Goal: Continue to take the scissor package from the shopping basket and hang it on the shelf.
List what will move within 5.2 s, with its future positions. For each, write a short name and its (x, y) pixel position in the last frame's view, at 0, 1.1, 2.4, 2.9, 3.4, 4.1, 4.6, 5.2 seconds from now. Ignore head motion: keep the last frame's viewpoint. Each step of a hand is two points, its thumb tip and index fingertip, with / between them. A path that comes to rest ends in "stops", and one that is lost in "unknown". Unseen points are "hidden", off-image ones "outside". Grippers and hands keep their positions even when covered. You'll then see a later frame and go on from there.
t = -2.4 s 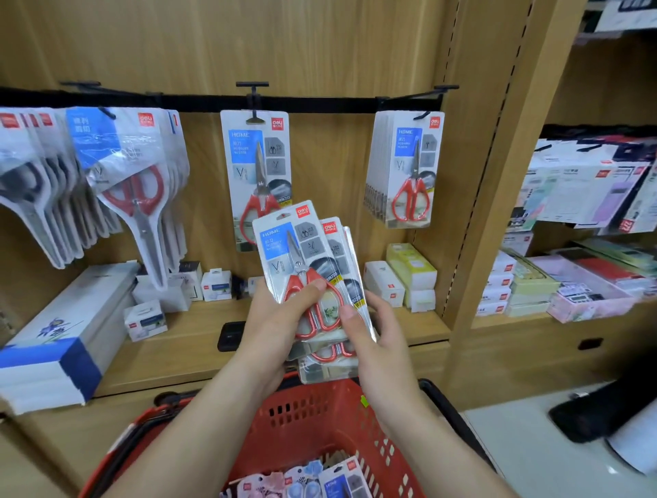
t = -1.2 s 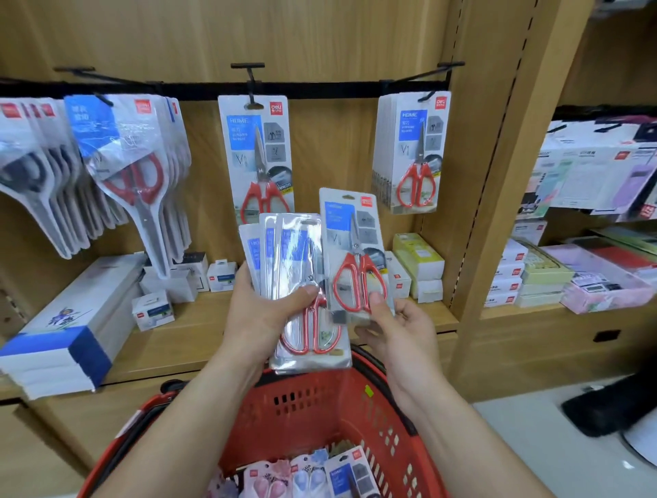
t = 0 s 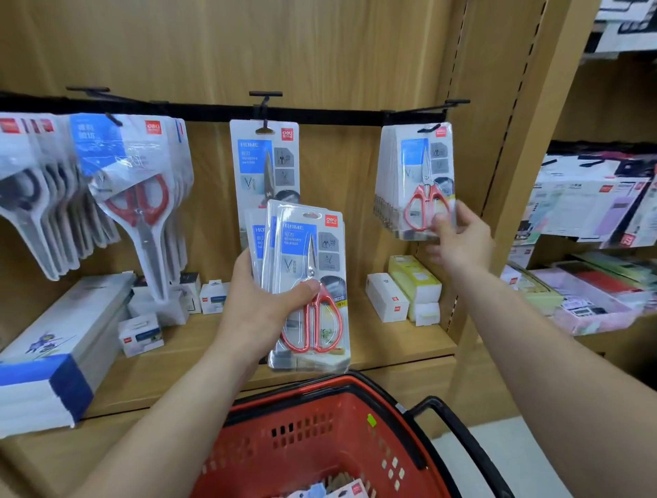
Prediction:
red-handled scissors package: (311, 287) (411, 278) (428, 180) (428, 180) hidden hidden hidden hidden
red-handled scissors package: hidden (346, 306) (326, 293) (399, 277) (443, 181) (422, 183) (422, 183) hidden
red-handled scissors package: hidden hidden hidden (326, 283) (316, 271) (324, 274) (427, 199) (428, 183)
red-handled scissors package: hidden hidden hidden (287, 249) (273, 236) (281, 240) (310, 275) (314, 268)
left hand: (320, 285)/(282, 249) (351, 304)/(313, 268) (322, 285)/(299, 255) (332, 286)/(308, 255) (317, 271)/(300, 244) (328, 276)/(301, 246) (318, 274)/(298, 243) (321, 265)/(299, 236)
right hand: (439, 209)/(458, 196) (400, 301)/(391, 303) (337, 307)/(340, 298) (383, 301)/(388, 305) (440, 200)/(449, 190) (351, 281)/(352, 273) (427, 231)/(441, 212) (438, 205)/(454, 177)

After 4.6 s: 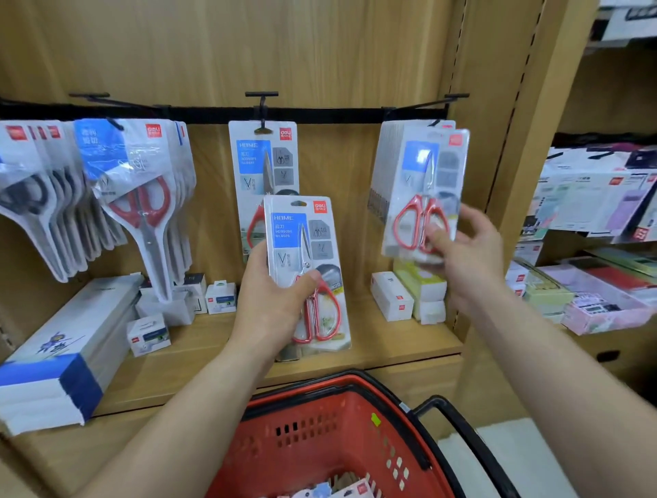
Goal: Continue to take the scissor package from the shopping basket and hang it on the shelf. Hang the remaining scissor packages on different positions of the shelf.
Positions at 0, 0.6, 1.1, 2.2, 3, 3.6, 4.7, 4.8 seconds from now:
red-handled scissors package: (426, 195) (429, 179) (408, 173) hidden hidden hidden hidden hidden
red-handled scissors package: (307, 273) (312, 266) (318, 249) (426, 176) (408, 192) stops
red-handled scissors package: (356, 491) (356, 491) (356, 491) (356, 491) (356, 491) outside outside outside
left hand: (317, 272)/(296, 241) (319, 264)/(298, 235) (326, 249)/(304, 219) (344, 245)/(328, 215) (274, 479)/(265, 436) outside/(276, 495) outside outside
right hand: (426, 227)/(442, 208) (439, 201)/(455, 173) (406, 199)/(415, 183) (434, 194)/(452, 165) (329, 445)/(338, 423) outside/(361, 478) outside outside

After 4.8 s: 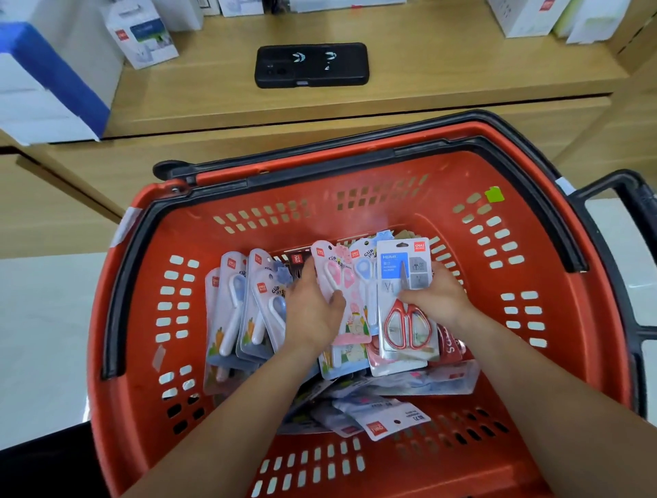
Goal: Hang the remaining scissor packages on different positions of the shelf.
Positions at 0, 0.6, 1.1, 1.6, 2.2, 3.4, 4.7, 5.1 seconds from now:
red-handled scissors package: (407, 299) (398, 299) (392, 306) (391, 303) (410, 299) (371, 222) (377, 219) (361, 223)
blue children's scissors package: (364, 275) (372, 242) (373, 243) (370, 241) (378, 263) (304, 133) (282, 159) (255, 155)
pink children's scissors package: (342, 292) (345, 287) (335, 287) (336, 285) (335, 292) (200, 121) (196, 133) hidden
blue children's scissors package: (344, 359) (357, 353) (341, 342) (335, 338) (334, 350) hidden hidden hidden
left hand: (341, 290)/(321, 258) (350, 296)/(327, 273) (332, 290)/(302, 254) (334, 293)/(325, 276) (332, 299)/(328, 281) (289, 152)/(253, 117) (306, 190)/(264, 144) (287, 180)/(244, 142)
right hand: (398, 296)/(400, 273) (394, 297)/(408, 256) (377, 294)/(400, 256) (380, 284)/(392, 267) (398, 273)/(404, 257) (380, 161)/(370, 139) (386, 146)/(387, 152) (340, 246)/(364, 137)

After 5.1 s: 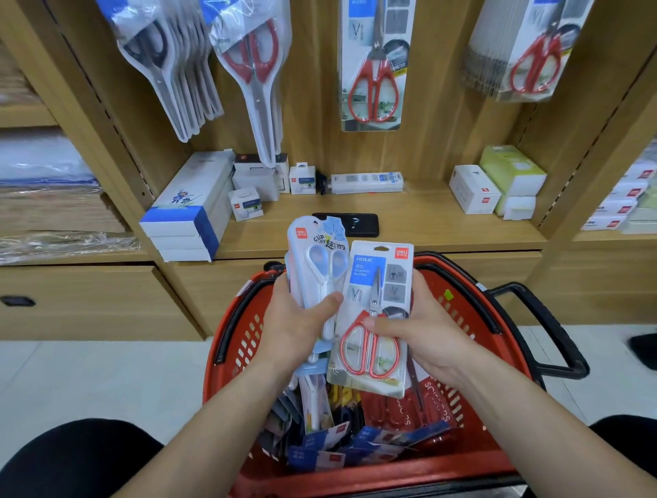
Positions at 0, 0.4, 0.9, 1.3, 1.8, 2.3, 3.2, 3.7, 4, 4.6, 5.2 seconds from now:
red-handled scissors package: (373, 316) (387, 292) (403, 212) (400, 79) (390, 32) (379, 29) stops
blue children's scissors package: (320, 279) (315, 260) (296, 214) (228, 88) (219, 72) (215, 80) (386, 94) hidden hidden hidden hidden
pink children's scissors package: hidden hidden hidden hidden (225, 117) (227, 126) (309, 124) outside outside outside outside
blue children's scissors package: (312, 361) (324, 344) (316, 305) (285, 225) (286, 207) (289, 208) (344, 233) outside outside outside outside
left hand: (336, 292)/(315, 273) (330, 272)/(310, 253) (321, 231)/(297, 212) (290, 145)/(271, 125) (284, 133)/(263, 115) (286, 132)/(270, 124) (331, 122)/(318, 101) outside outside outside outside
right hand: (361, 329)/(375, 274) (394, 282)/(392, 273) (399, 251)/(413, 224) (396, 119)/(412, 89) (387, 62)/(415, 26) (361, 93)/(375, 72) (391, 173)/(397, 182) outside outside outside unknown

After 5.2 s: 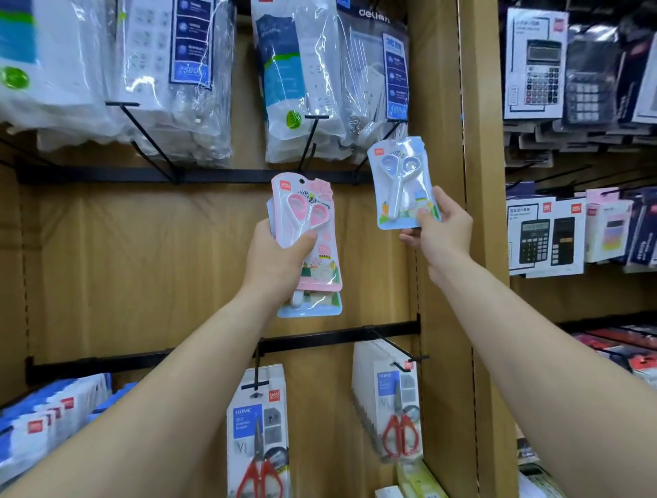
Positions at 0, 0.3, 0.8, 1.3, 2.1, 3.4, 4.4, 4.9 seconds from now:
blue children's scissors package: (402, 184) (399, 183) (389, 195) (364, 222) (364, 222) (364, 222) (364, 222) hidden
pink children's scissors package: (307, 232) (307, 233) (307, 241) (336, 242) (398, 190) (363, 213) (363, 213) hidden
blue children's scissors package: (310, 303) (309, 304) (309, 310) (315, 290) (316, 262) (398, 191) (382, 210) hidden
left hand: (311, 229)/(293, 224) (312, 229)/(293, 223) (312, 236)/(293, 229) (340, 241)/(325, 235) (315, 237)/(301, 228) (329, 239)/(314, 214) (312, 340)/(302, 310) outside
right hand: (421, 211)/(436, 188) (417, 209)/(432, 190) (409, 214)/(422, 196) (331, 280)/(347, 256) (407, 216)/(425, 192) (402, 221)/(413, 196) (345, 340)/(352, 318) outside

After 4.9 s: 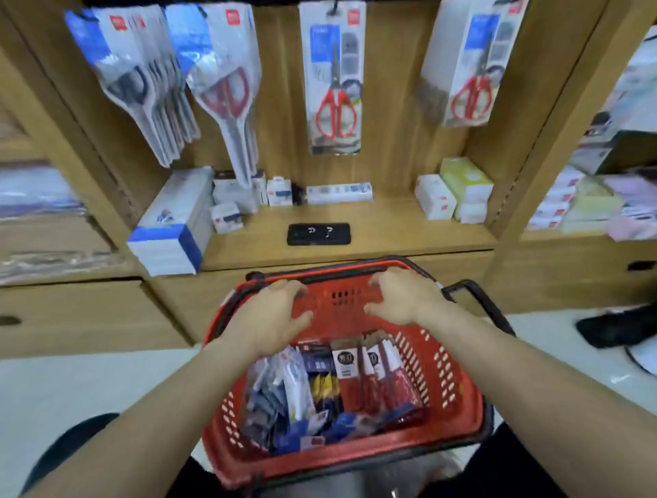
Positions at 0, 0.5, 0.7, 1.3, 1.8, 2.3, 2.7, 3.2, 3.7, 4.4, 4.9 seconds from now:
bunch of children's scissors packages: (295, 385) (295, 385) (290, 385) (294, 386) (293, 386) (287, 388) (299, 358) (372, 350) (366, 355) (364, 344) (353, 346)
blue children's scissors packages: (265, 390) (265, 390) (265, 390) (265, 390) (265, 390) (265, 390) (274, 389) (282, 387) (285, 375) (291, 353) (299, 348)
left hand: (312, 312)/(306, 291) (281, 386)/(256, 363) (277, 388)/(250, 367) (286, 353)/(274, 361) (283, 365)/(271, 362) (267, 387)/(269, 376) (285, 384)/(288, 349) (295, 369)/(275, 362) (296, 391)/(275, 380) (287, 357)/(276, 342) (307, 345)/(301, 323)
right hand: (361, 308)/(374, 292) (318, 381)/(325, 363) (303, 402)/(312, 377) (290, 380)/(301, 370) (294, 379)/(300, 365) (283, 392)/(290, 377) (295, 349)/(294, 354) (364, 339)/(365, 329) (356, 348)/(356, 335) (355, 335)/(356, 322) (359, 336)/(350, 322)

